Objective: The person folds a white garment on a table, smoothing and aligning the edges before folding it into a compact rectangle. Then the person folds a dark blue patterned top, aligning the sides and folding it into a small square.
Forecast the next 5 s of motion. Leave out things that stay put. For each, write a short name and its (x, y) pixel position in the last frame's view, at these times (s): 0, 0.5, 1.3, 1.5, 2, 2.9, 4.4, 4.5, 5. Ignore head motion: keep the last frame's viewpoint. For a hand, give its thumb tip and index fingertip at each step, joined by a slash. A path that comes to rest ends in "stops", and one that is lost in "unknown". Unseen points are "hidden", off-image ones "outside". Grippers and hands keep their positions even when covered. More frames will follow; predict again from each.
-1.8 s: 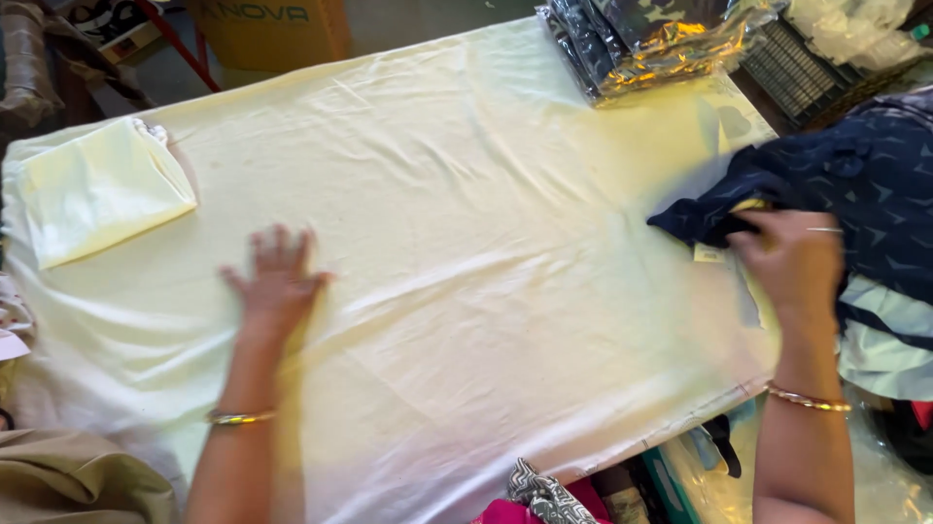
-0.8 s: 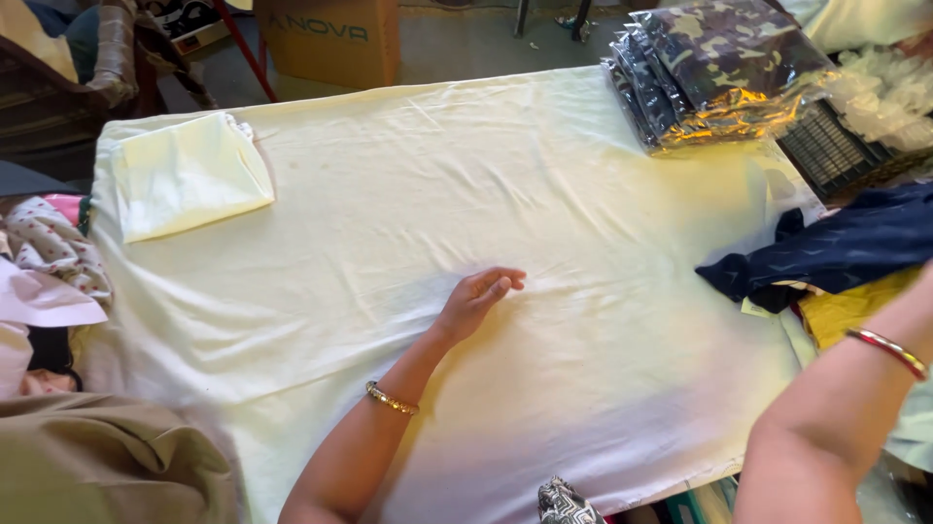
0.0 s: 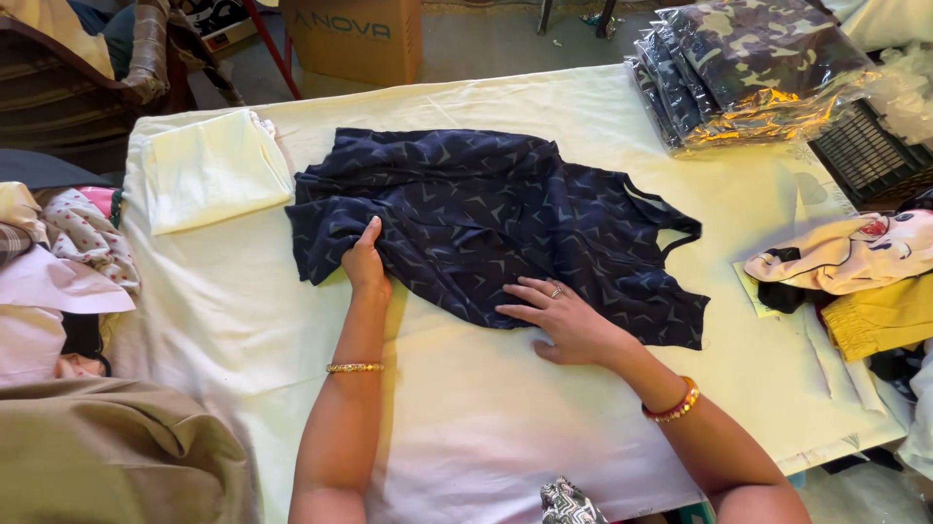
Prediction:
dark blue patterned top: (496, 226) (490, 204) (451, 197) (474, 154) (465, 171) (461, 221) (460, 208) (460, 207) (464, 199)
left hand: (375, 217)/(374, 214) (341, 209)/(354, 215) (253, 185)/(263, 182) (252, 100)/(266, 103) (221, 208)/(201, 193) (359, 314)/(353, 270) (334, 239)/(326, 207) (332, 235)/(325, 226) (346, 197)/(340, 173)
right hand: (539, 346)/(501, 303) (610, 265)/(604, 248) (668, 206)/(664, 196) (682, 118)/(670, 102) (735, 166)/(712, 162) (627, 305)/(604, 276) (614, 220)/(625, 210) (614, 220)/(625, 211) (625, 215)/(632, 188)

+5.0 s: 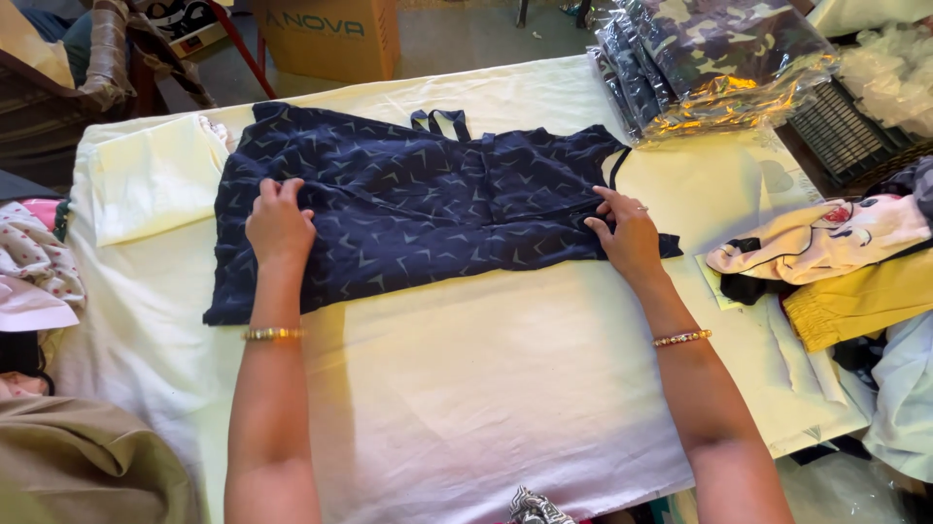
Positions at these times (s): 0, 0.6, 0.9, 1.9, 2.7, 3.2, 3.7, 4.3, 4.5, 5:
dark blue patterned top: (426, 208) (434, 208) (424, 214) (429, 239) (424, 248) (416, 249) (428, 242) (439, 253) (440, 251) (420, 264)
left hand: (309, 210)/(301, 187) (290, 302)/(311, 262) (273, 333)/(296, 298) (423, 307)/(414, 264) (374, 278)/(351, 244) (356, 279)/(318, 230) (284, 232)/(268, 201) (294, 166)/(245, 139) (291, 165)/(269, 157) (236, 218)/(233, 195)
right hand: (588, 219)/(594, 191) (617, 251)/(590, 233) (652, 246)/(633, 240) (459, 218)/(471, 178) (445, 163)/(455, 138) (394, 265)/(360, 241) (545, 170)/(534, 154) (581, 164)/(583, 153) (587, 163)/(586, 151) (615, 181)/(612, 174)

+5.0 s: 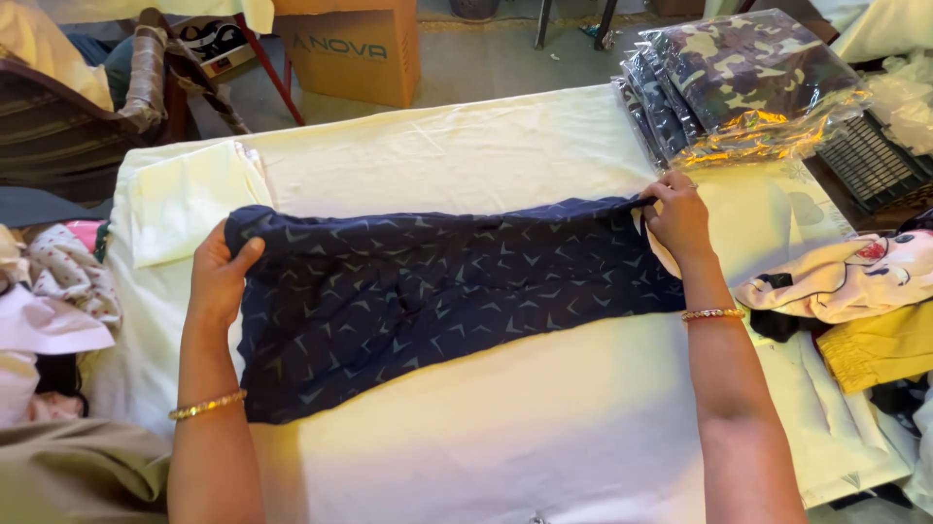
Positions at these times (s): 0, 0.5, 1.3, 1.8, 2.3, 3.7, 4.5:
dark blue patterned top: (445, 288) (466, 302) stops
left hand: (263, 240)/(260, 218) (270, 330)/(266, 306) (291, 381)/(308, 348) (250, 342)/(265, 324) (251, 337)/(260, 309) (477, 324)/(481, 276) (480, 327)/(479, 274)
right hand: (645, 206)/(642, 199) (659, 242)/(656, 237) (661, 250)/(655, 242) (670, 243)/(662, 233) (677, 234)/(674, 226) (598, 255)/(593, 221) (534, 273)/(529, 233)

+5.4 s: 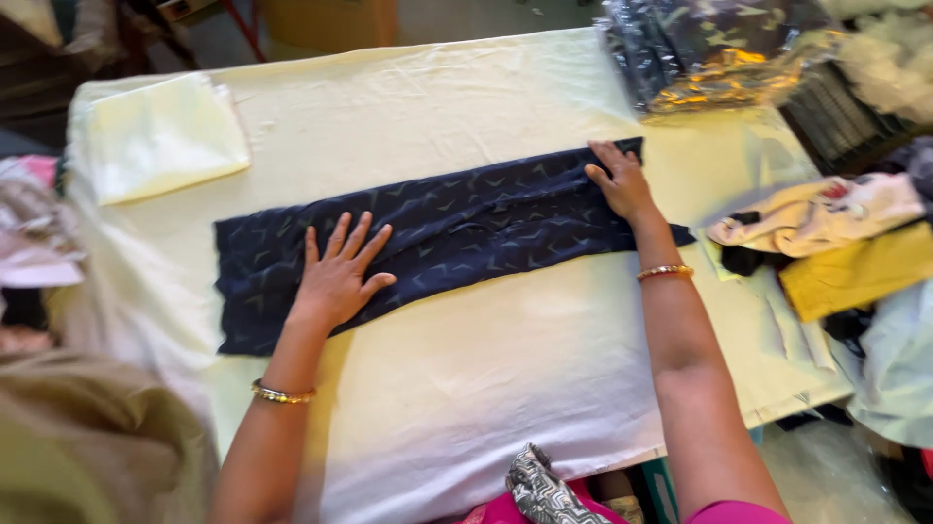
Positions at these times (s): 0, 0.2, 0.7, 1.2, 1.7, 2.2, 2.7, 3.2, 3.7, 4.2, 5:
dark blue patterned top: (437, 233) (452, 230) (465, 232) (461, 235) (474, 234) (505, 229) (507, 229) (506, 229) (453, 249) (492, 231) (529, 229)
left hand: (395, 279)/(386, 227) (312, 282)/(295, 244) (241, 266)/(227, 256) (281, 268)/(245, 281) (304, 261)/(287, 253) (358, 236)/(355, 224) (356, 246)/(327, 216) (372, 262)/(356, 207) (313, 268)/(309, 224) (480, 214)/(479, 194) (555, 178)/(537, 161)
right hand: (588, 168)/(591, 142) (576, 174)/(580, 149) (302, 303)/(270, 264) (304, 322)/(283, 311) (377, 266)/(364, 242) (385, 249)/(388, 215) (416, 250)/(401, 216) (413, 244)/(398, 224) (381, 288)/(364, 273) (466, 243)/(461, 227) (602, 235)/(607, 217)

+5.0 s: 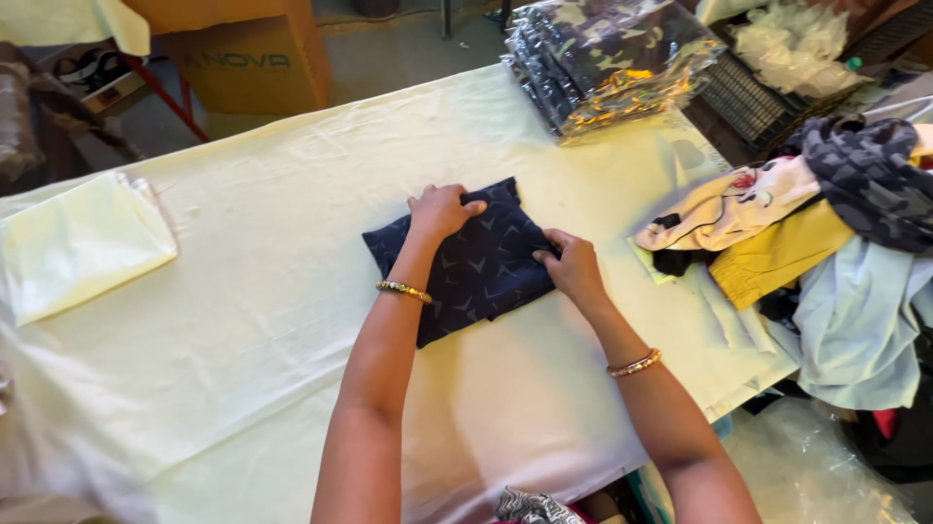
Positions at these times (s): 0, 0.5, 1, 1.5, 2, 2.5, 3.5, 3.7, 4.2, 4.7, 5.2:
dark blue patterned top: (466, 259) (477, 257) (462, 233) (379, 313) (390, 301) (389, 301) (387, 249) (386, 255) (373, 271) (378, 279) (389, 283)
left hand: (481, 206)/(463, 192) (502, 200)/(489, 174) (450, 174)/(439, 153) (313, 385)/(341, 373) (323, 298)/(320, 269) (343, 308)/(336, 279) (327, 235)/(320, 204) (323, 239)/(314, 208) (317, 249)/(317, 219) (345, 314)/(336, 295) (388, 250)/(378, 219)
right hand: (535, 254)/(536, 236) (544, 269)/(565, 230) (535, 225)/(544, 192) (471, 375)/(453, 370) (458, 269)/(443, 253) (463, 289)/(430, 250) (434, 204)/(417, 184) (433, 207)/(420, 183) (428, 224)/(424, 201) (445, 280)/(449, 268) (382, 267)/(385, 222)

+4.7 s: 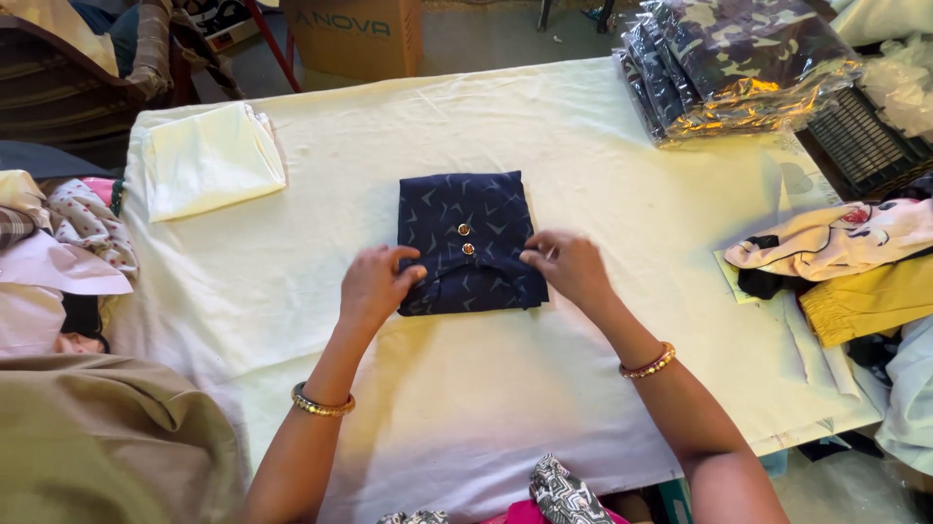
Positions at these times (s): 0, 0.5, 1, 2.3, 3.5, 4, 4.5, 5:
dark blue patterned top: (468, 242) (470, 253) (469, 250) (254, 189) (221, 277) (220, 291) stops
folded white garment: (213, 160) (213, 160) (213, 160) (213, 160) (213, 160) (250, 175) (238, 150) (224, 156)
left hand: (423, 273)/(417, 254) (468, 222)/(462, 191) (448, 258)/(430, 221) (206, 253)/(191, 199) (232, 258)/(193, 238) (227, 194)/(191, 197) (205, 157)/(189, 155) (183, 163)/(156, 160)
right hand: (523, 258)/(527, 248) (460, 237)/(469, 195) (498, 260)/(512, 219) (321, 231)/(299, 174) (255, 359)/(238, 302) (342, 390)/(314, 333) (344, 373)/(314, 325) (340, 367)/(312, 323)

